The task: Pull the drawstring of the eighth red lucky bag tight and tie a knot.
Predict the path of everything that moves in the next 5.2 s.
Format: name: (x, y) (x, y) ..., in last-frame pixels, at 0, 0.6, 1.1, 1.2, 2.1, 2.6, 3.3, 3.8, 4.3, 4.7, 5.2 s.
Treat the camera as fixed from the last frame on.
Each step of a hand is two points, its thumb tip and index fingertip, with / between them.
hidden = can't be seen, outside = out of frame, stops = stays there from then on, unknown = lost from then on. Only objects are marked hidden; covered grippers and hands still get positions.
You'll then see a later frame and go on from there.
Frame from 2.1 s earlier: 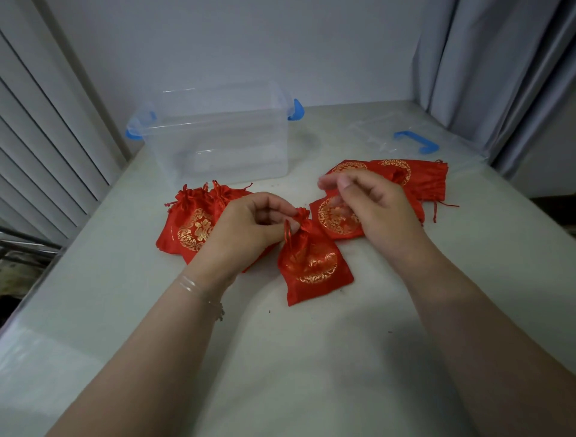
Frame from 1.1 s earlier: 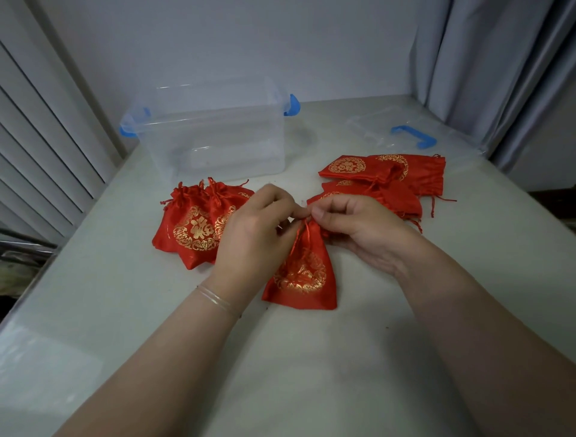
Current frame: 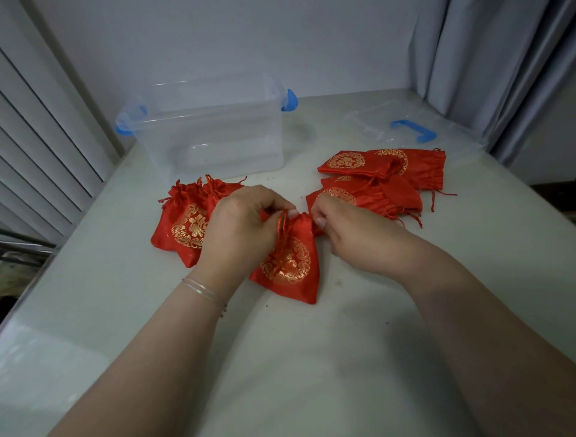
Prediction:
red drawstring lucky bag with gold emblem: (290, 259) (291, 253) (283, 262) (283, 262) (286, 272) (284, 259) (303, 262) (301, 265) (302, 271) (306, 275) (303, 267)
left hand: (291, 209)/(293, 207) (295, 200)/(294, 202) (284, 190)/(296, 208) (286, 188)/(294, 213) (303, 219)/(302, 219) (290, 212)/(290, 205) (299, 215)/(298, 210) (295, 210)/(304, 206) (308, 215)/(310, 214) (311, 223)/(312, 222) (300, 217)/(303, 219)
right hand: (321, 220)/(318, 225) (310, 201)/(310, 214) (302, 220)/(307, 231) (301, 216)/(304, 229) (299, 206)/(292, 217) (298, 215)/(304, 222) (304, 206)/(307, 223) (303, 199)/(318, 220) (316, 223)/(307, 216) (324, 231)/(315, 228) (323, 218)/(324, 216)

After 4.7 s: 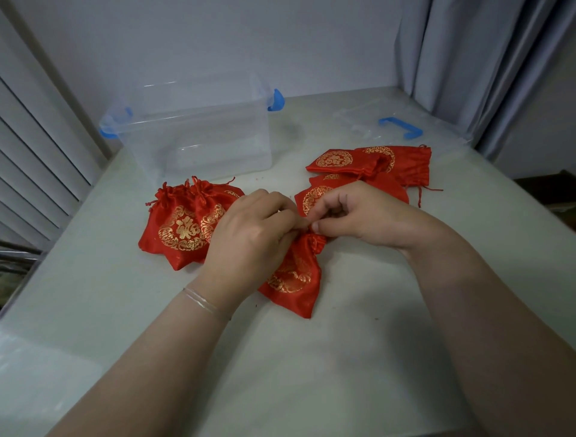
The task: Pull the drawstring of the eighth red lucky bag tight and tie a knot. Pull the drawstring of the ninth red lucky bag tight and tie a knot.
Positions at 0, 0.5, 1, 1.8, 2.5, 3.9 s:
red drawstring lucky bag with gold emblem: (294, 274) (291, 266) (288, 247) (237, 173) (236, 182) (215, 181)
red drawstring lucky bag with gold emblem: (313, 198) (313, 198) (313, 198) (313, 198) (324, 208) (263, 243)
left hand: (298, 221)/(299, 221) (287, 216)/(290, 218) (279, 202)/(277, 190) (220, 167)/(218, 150) (249, 189)/(243, 173) (235, 177)/(260, 181)
right hand: (312, 229)/(303, 227) (310, 216)/(311, 215) (300, 191)/(301, 180) (336, 187)/(340, 178) (334, 201)/(363, 190) (305, 204)/(304, 209)

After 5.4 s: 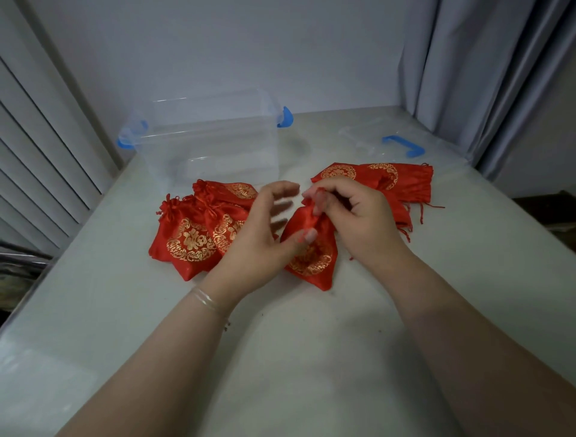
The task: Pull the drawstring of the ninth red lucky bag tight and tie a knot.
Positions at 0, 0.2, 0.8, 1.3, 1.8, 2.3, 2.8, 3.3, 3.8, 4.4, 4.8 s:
red drawstring lucky bag with gold emblem: (312, 248) (311, 268) (300, 285) (299, 282) (297, 276) (299, 279) (299, 265) (300, 278) (296, 280) (297, 267) (300, 269)
left hand: (318, 227)/(305, 192) (315, 229)/(307, 215) (298, 241)/(301, 201) (303, 238)/(299, 208) (292, 234)/(304, 209) (295, 223)/(293, 226) (284, 228)/(283, 216) (289, 225)/(293, 217) (299, 217)/(297, 217) (281, 217)/(284, 221) (305, 228)/(292, 230)
right hand: (315, 188)/(305, 193) (310, 191)/(298, 203) (280, 226)/(275, 236) (280, 227)/(278, 232) (298, 202)/(284, 213) (325, 187)/(311, 199) (325, 183)/(312, 204) (299, 223)/(297, 216) (305, 227)/(297, 222) (320, 220)/(319, 220) (319, 215)/(316, 216)

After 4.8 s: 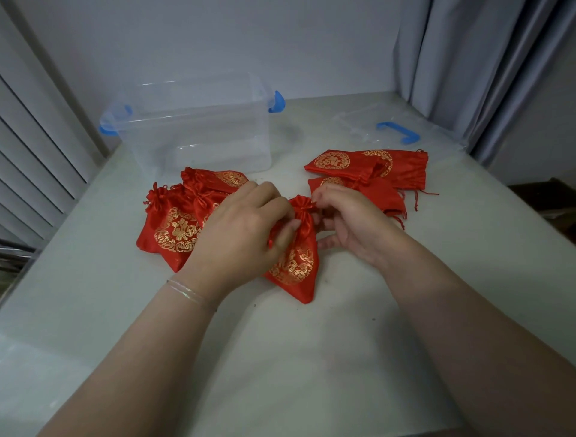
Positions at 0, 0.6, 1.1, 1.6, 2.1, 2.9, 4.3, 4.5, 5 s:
red drawstring lucky bag with gold emblem: (294, 258) (297, 265) (299, 270) (302, 271) (277, 259) (278, 262) (279, 266) (280, 263) (288, 243)
left hand: (298, 216)/(286, 219) (290, 201)/(289, 217) (290, 224)/(284, 221) (290, 219)/(293, 222) (281, 200)/(280, 198) (285, 210)/(282, 201) (285, 212)/(287, 212) (274, 211)/(279, 211) (282, 206)/(280, 197)
right hand: (314, 203)/(310, 204) (301, 210)/(300, 213) (293, 216)/(290, 219) (280, 216)/(277, 209) (300, 192)/(299, 200) (292, 207)/(288, 214) (299, 220)/(298, 222) (301, 216)/(304, 215) (314, 188)/(314, 184)

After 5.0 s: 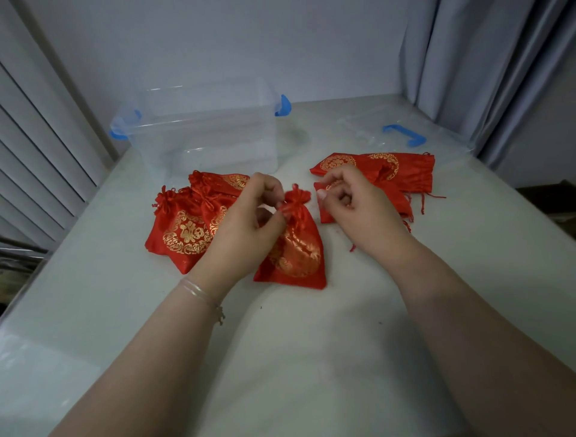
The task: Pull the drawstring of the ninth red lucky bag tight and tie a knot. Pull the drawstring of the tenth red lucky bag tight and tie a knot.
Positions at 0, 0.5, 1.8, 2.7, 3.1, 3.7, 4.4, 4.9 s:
red drawstring lucky bag with gold emblem: (295, 246) (244, 196) (263, 192) stops
red drawstring lucky bag with gold emblem: (348, 164) (348, 164) (291, 239) (290, 242) (271, 277) (278, 280) (276, 264) (289, 248)
left hand: (288, 209)/(286, 200) (239, 203)/(220, 182) (275, 207)/(278, 189) (235, 167)/(250, 209) (290, 208)/(296, 226) (292, 233)/(291, 233) (290, 214)/(297, 208) (270, 210)/(267, 200)
right hand: (320, 191)/(320, 187) (344, 195)/(353, 191) (315, 180)/(311, 170) (318, 194)/(345, 207) (301, 227)/(327, 227) (290, 205)/(292, 231) (306, 203)/(305, 210) (305, 204)/(306, 210)

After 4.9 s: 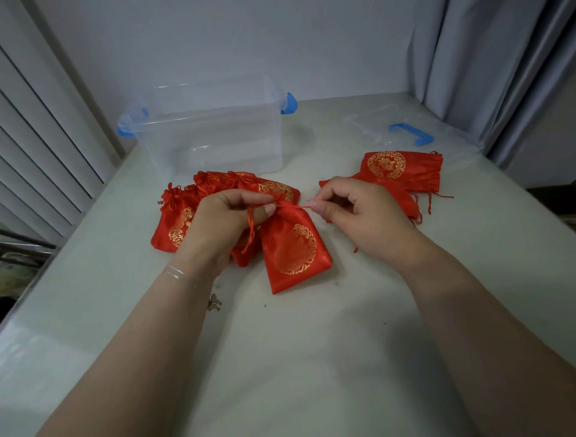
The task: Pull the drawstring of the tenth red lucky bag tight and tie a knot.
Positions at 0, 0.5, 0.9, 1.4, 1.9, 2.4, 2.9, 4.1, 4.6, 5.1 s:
red drawstring lucky bag with gold emblem: (293, 247) (289, 264) (292, 266) (290, 241) (300, 254) (293, 270) (291, 261) (275, 273) (287, 270) (281, 265)
left hand: (275, 208)/(273, 199) (291, 226)/(295, 218) (308, 217)/(301, 224) (289, 195)/(299, 187) (298, 204)/(290, 206) (315, 216)/(310, 224) (293, 194)/(292, 211) (299, 216)/(302, 218) (289, 226)/(288, 221) (294, 222)/(294, 215)
right hand: (311, 203)/(312, 209) (306, 211)/(295, 205) (312, 222)/(307, 220) (319, 198)/(321, 199) (318, 197)/(316, 202) (313, 212)/(308, 207) (303, 211)/(303, 217) (300, 212)/(304, 220) (289, 233)/(296, 238) (303, 212)/(304, 219)

